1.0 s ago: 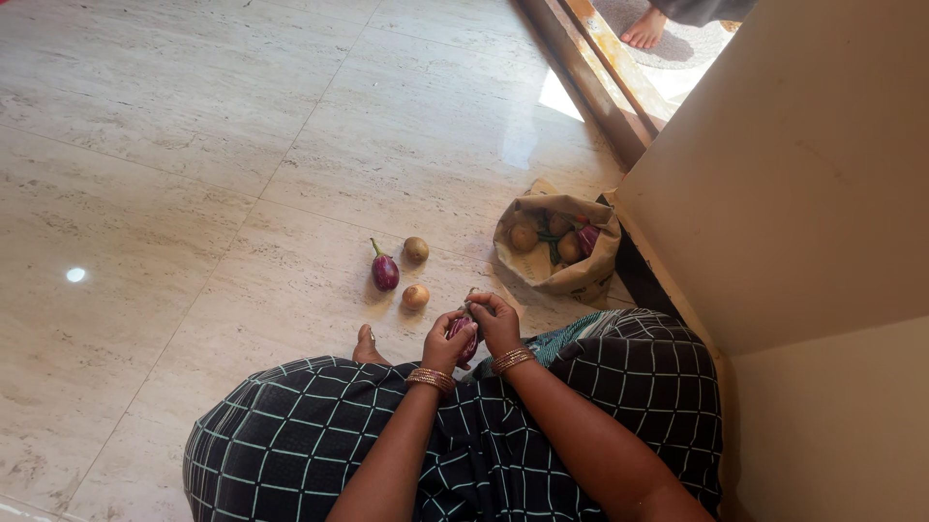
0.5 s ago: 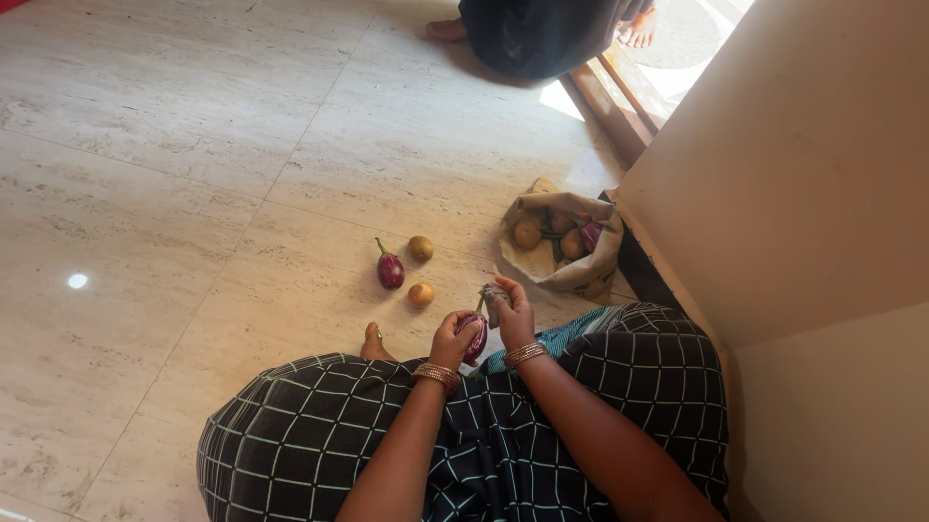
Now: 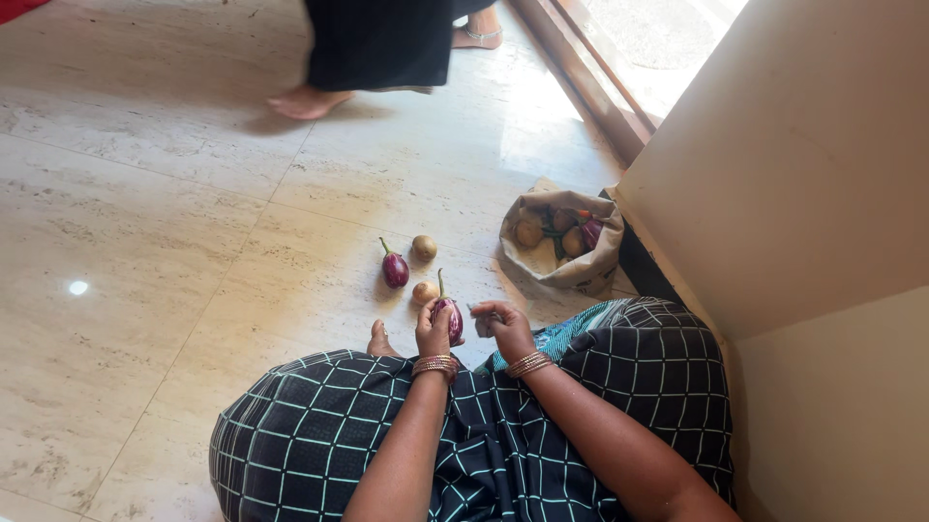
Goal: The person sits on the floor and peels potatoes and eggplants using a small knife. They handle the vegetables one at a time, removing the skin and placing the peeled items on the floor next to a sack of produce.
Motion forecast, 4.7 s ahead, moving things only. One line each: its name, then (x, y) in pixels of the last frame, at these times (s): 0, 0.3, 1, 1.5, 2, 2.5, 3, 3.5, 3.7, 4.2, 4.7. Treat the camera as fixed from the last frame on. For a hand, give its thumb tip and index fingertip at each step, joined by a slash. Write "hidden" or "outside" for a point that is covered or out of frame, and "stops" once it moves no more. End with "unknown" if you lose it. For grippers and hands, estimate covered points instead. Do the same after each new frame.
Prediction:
striped purple eggplant: (449, 319) (484, 331) (461, 332) (436, 326) (447, 330) (458, 328) (442, 327) (454, 325) (460, 330) (435, 329) (456, 330)
small grey knife: (483, 320) (496, 305) (489, 319) (464, 334) (464, 320) (478, 321) (462, 328) (474, 319) (475, 318) (453, 328) (473, 324)
left hand: (447, 306)/(444, 301) (481, 315)/(479, 313) (455, 314)/(457, 316) (419, 307)/(426, 313) (444, 312)/(439, 316) (455, 314)/(448, 312) (442, 314)/(433, 312) (451, 314)/(443, 307) (462, 317)/(454, 311) (431, 309)/(423, 313) (451, 314)/(449, 314)
right hand: (483, 315)/(473, 307) (499, 306)/(494, 295) (498, 346)/(483, 310) (477, 345)/(462, 332) (472, 343)/(462, 328) (479, 327)/(474, 313) (471, 331)/(461, 320) (479, 319)/(472, 308) (480, 320)/(473, 308) (463, 337)/(454, 328) (474, 322)/(468, 313)

